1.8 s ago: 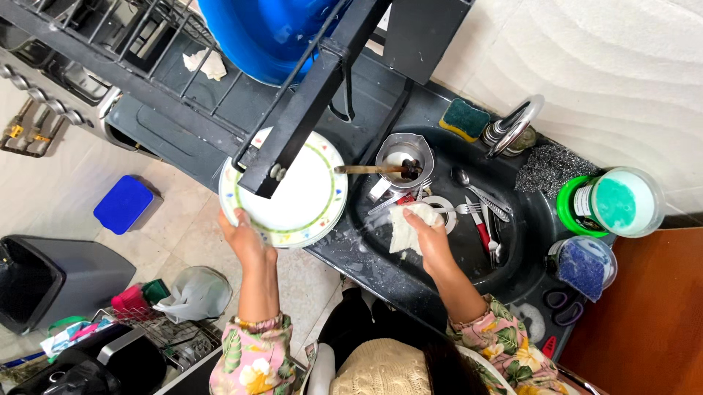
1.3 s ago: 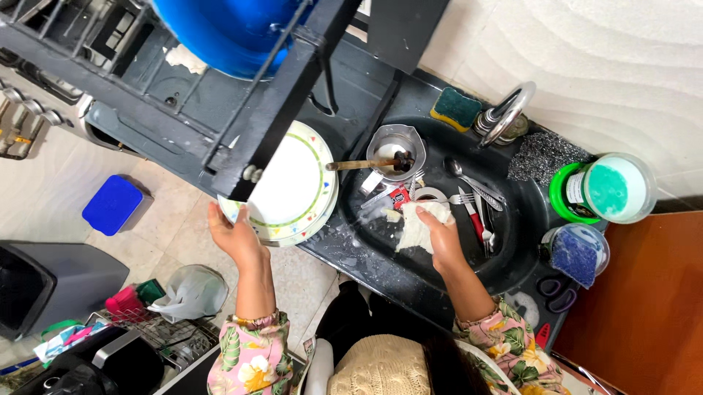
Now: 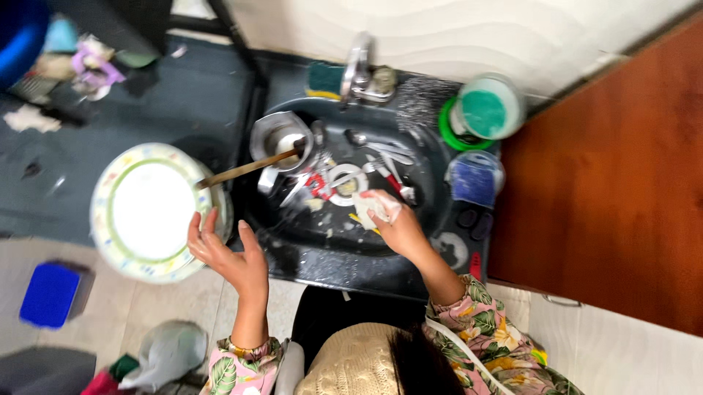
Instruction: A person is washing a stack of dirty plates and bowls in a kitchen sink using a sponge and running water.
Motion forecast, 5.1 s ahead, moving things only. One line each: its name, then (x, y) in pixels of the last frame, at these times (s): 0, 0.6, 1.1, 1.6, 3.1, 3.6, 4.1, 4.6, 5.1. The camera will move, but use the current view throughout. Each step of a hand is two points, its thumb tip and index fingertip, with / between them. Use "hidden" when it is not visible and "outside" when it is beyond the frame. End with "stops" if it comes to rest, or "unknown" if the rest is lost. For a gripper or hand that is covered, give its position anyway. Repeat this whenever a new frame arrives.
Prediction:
white scouring cloth: (376, 207) (473, 120) (481, 110) stops
blue sponge: (473, 182) (473, 182) (465, 178) (465, 173) (383, 177) (373, 188) (386, 174) (398, 197) (411, 186)
metal fork: (342, 180) (342, 180) (342, 180) (342, 180) (342, 180) (342, 180) (342, 180) (358, 179) (365, 184)
left hand: (243, 222)/(217, 212) (331, 214)/(331, 212) (355, 223)/(355, 219) (363, 221)/(363, 219) (374, 166)/(400, 137) (372, 159)/(383, 165) (375, 180)/(371, 184) (359, 183)/(350, 176) (373, 177)/(369, 180)
right hand: (365, 213)/(358, 193) (468, 130)/(485, 108) (438, 192)/(466, 158) (440, 173)/(466, 159) (387, 161)/(392, 140) (359, 186)/(359, 161) (366, 174)/(368, 160) (390, 183)/(399, 171) (407, 171)/(411, 169)

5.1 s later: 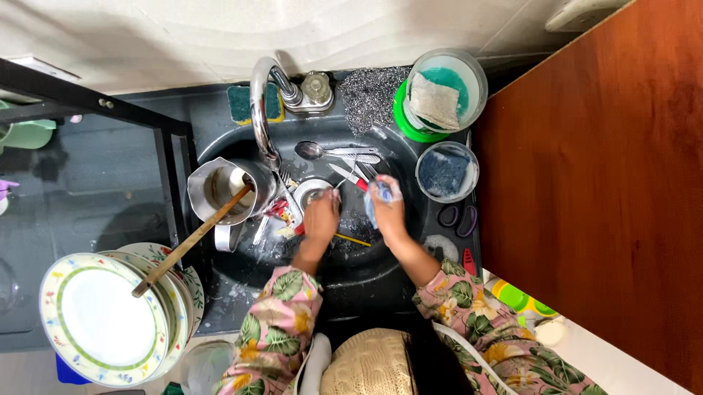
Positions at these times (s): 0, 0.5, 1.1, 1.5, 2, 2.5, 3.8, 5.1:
blue sponge: (378, 200) (365, 209) (364, 187) (374, 183) (334, 226) (331, 232) (336, 239) (341, 232)
metal fork: (334, 194) (356, 235) (345, 245) (332, 250) (320, 232) (332, 224) (332, 234) (335, 240)
left hand: (336, 196)/(334, 198) (354, 240)/(350, 244) (339, 253)/(333, 257) (323, 262)/(319, 270) (312, 252)/(321, 260) (323, 246)/(338, 254) (334, 251)/(341, 256) (333, 247)/(343, 253)
right hand: (370, 184)/(374, 178) (373, 171)/(362, 189) (353, 158)/(355, 167) (365, 160)/(365, 166) (359, 196)/(326, 207) (332, 214)/(330, 219) (324, 222)/(326, 215) (325, 215)/(329, 211)

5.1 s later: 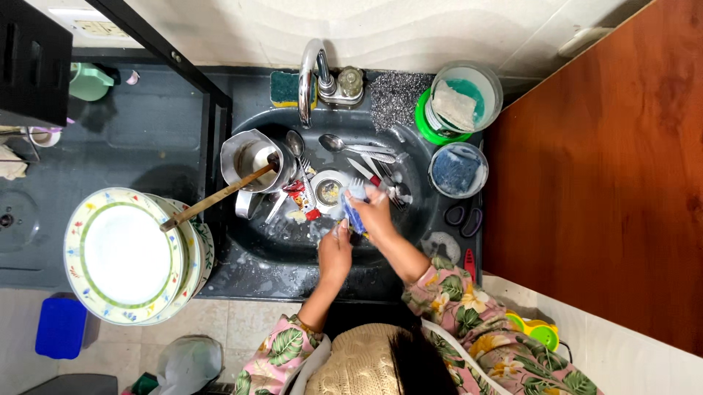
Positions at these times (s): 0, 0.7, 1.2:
left hand: (344, 224)/(351, 234) (345, 225)/(353, 243) (347, 225)/(354, 248)

